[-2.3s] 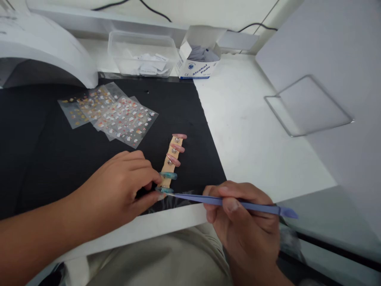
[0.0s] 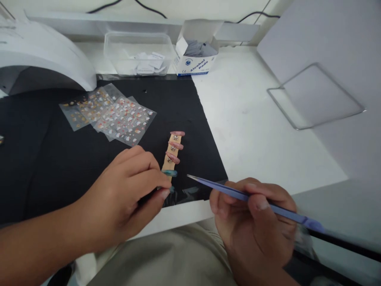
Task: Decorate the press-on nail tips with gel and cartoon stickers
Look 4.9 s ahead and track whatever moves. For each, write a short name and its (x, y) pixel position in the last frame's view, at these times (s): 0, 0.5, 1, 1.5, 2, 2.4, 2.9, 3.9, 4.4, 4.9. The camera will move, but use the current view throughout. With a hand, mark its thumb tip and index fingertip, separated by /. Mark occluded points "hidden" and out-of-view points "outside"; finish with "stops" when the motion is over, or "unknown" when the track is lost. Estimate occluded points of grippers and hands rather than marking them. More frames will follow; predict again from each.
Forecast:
purple tweezers: (255, 202) (261, 206) (259, 208) (259, 207) (270, 210) hidden (237, 65) (235, 68) (242, 64) hidden
clear sheet of white cartoon cat stickers: (130, 122) (130, 122) (130, 122) (130, 122) (130, 122) (130, 122) (132, 120) (132, 117) (127, 108) (143, 97)
left hand: (164, 185)/(172, 191) (155, 184)/(171, 186) (153, 185)/(164, 194) (155, 192)/(173, 196) (112, 144)/(112, 141) (105, 118)/(101, 107) (141, 137)/(128, 118) (130, 134)/(128, 104) (129, 123)/(124, 100) (154, 117)/(139, 90)
right hand: (252, 194)/(254, 189) (255, 196)/(259, 192) (250, 195)/(249, 190) (249, 194)/(252, 191) (264, 198)/(264, 196) unknown

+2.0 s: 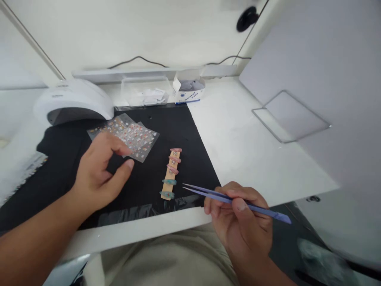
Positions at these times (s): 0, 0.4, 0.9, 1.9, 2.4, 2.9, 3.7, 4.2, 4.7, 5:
purple tweezers: (237, 203) (269, 99) (211, 104) (211, 105) (209, 108) (220, 139) (222, 113) (217, 112) (209, 127) (206, 138)
clear sheet of white cartoon cat stickers: (140, 141) (140, 141) (139, 140) (140, 138) (137, 132) (150, 128) (169, 123) (171, 127) (152, 130) (149, 133)
left hand: (127, 160)/(129, 157) (120, 141)/(118, 132) (146, 154)/(136, 139) (138, 152)/(136, 128) (138, 144)/(134, 126) (157, 141)/(147, 122) (146, 151)/(134, 129) (164, 155)/(162, 158) (159, 147)/(150, 162) (155, 156)/(149, 165)
right hand: (235, 195)/(231, 192) (252, 91)/(249, 94) (203, 98)/(201, 102) (201, 98)/(201, 102) (205, 102)/(201, 104) (228, 138)/(213, 137) (229, 103)/(217, 106) (238, 100)/(223, 106) (224, 118)/(209, 124) (220, 133)/(202, 137)

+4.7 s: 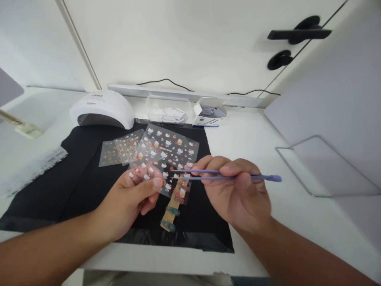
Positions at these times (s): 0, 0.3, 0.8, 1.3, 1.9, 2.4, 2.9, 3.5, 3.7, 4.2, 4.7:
purple tweezers: (226, 175) (221, 188) (217, 179) (222, 184) (232, 193) (228, 189) (230, 186) (228, 187) (231, 185) (232, 190) (239, 196)
clear sheet of white cartoon cat stickers: (165, 160) (162, 163) (167, 156) (170, 155) (170, 152) (174, 150) (172, 151) (170, 154) (169, 155) (166, 159) (162, 156)
left hand: (168, 177)/(155, 188) (162, 184)/(153, 191) (162, 181)/(162, 185) (165, 180)/(166, 182) (166, 186)/(161, 184) (164, 179)/(144, 156) (160, 189)/(141, 157) (165, 194)/(169, 173) (164, 194)/(169, 175) (166, 195)/(171, 176) (167, 195)/(172, 175)
right hand: (244, 170)/(226, 172) (237, 188)/(217, 188) (231, 174)/(212, 177) (235, 184)/(212, 183) (239, 197)/(214, 192) (234, 189)/(212, 188) (234, 187)/(211, 186) (236, 189)/(213, 187) (242, 187)/(215, 186) (244, 196)/(216, 192) (247, 203)/(218, 198)

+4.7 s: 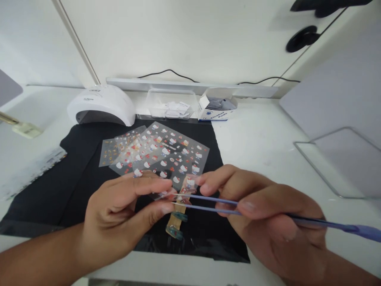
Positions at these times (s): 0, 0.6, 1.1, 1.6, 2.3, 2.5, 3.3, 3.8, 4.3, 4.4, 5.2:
purple tweezers: (275, 216) (267, 203) (266, 206) (269, 208) (259, 197) (267, 203) hidden hidden (277, 221) (276, 218) (271, 220)
clear sheet of white cartoon cat stickers: (165, 157) (169, 163) (169, 164) (169, 163) (168, 163) (175, 162) (169, 224) (179, 224) (180, 221) (180, 221) (184, 223)
left hand: (172, 202)/(178, 181) (173, 207)/(188, 196) (175, 208)/(189, 199) (175, 210)/(187, 203) (182, 223)/(185, 191) (179, 237)/(183, 196) (164, 188)/(171, 165) (171, 200)/(172, 175) (170, 198)/(179, 188) (170, 199)/(179, 191) (170, 210)/(180, 203)
right hand: (287, 225)/(244, 218) (293, 204)/(242, 203) (290, 202)/(240, 210) (283, 208)/(239, 213) (293, 195)/(245, 205) (293, 197)/(250, 200) unknown

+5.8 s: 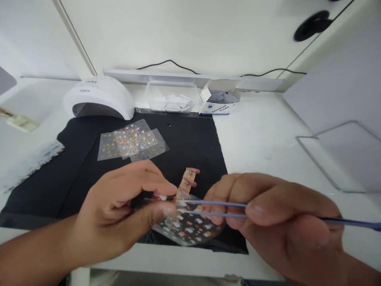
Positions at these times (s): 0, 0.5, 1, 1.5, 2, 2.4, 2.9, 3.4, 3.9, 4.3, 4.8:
purple tweezers: hidden hidden hidden hidden hidden hidden (267, 206) (279, 194) (272, 202) (272, 215) hidden
clear sheet of white cartoon cat stickers: (186, 219) (171, 205) (168, 197) (174, 160) (176, 157) (160, 173) (162, 185) (177, 152) (182, 148) stops
left hand: (172, 203)/(179, 195) (165, 171)/(160, 166) (163, 158)/(153, 162) (135, 175)/(136, 114) (155, 165)/(141, 124) (149, 158)/(145, 146) (151, 166)/(149, 154) (128, 156)/(142, 118) (173, 199)/(173, 160) (173, 197)/(172, 167) (172, 191)/(173, 171)

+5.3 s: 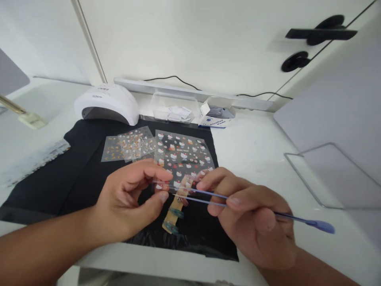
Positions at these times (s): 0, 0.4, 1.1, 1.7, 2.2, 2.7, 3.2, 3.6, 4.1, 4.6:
purple tweezers: (250, 207) (251, 208) (252, 209) (253, 206) (252, 206) (251, 206) (243, 203) (239, 203) (243, 201) (242, 197)
left hand: (166, 191)/(177, 181) (171, 199)/(182, 179) (170, 193)/(177, 187) (169, 194)/(174, 194) (168, 192)/(173, 192) (168, 193)/(176, 190) (169, 192)/(176, 184) (169, 194)/(176, 181) (174, 198)/(177, 181) (176, 198)/(181, 184)
right hand: (270, 214)/(230, 209) (263, 208)/(226, 204) (265, 211)/(224, 207) (265, 208)/(225, 207) (265, 209)/(224, 208) (262, 207)/(222, 201) (258, 199)/(219, 198) (251, 195)/(217, 196) (253, 194)/(221, 193) (255, 190)/(223, 192)

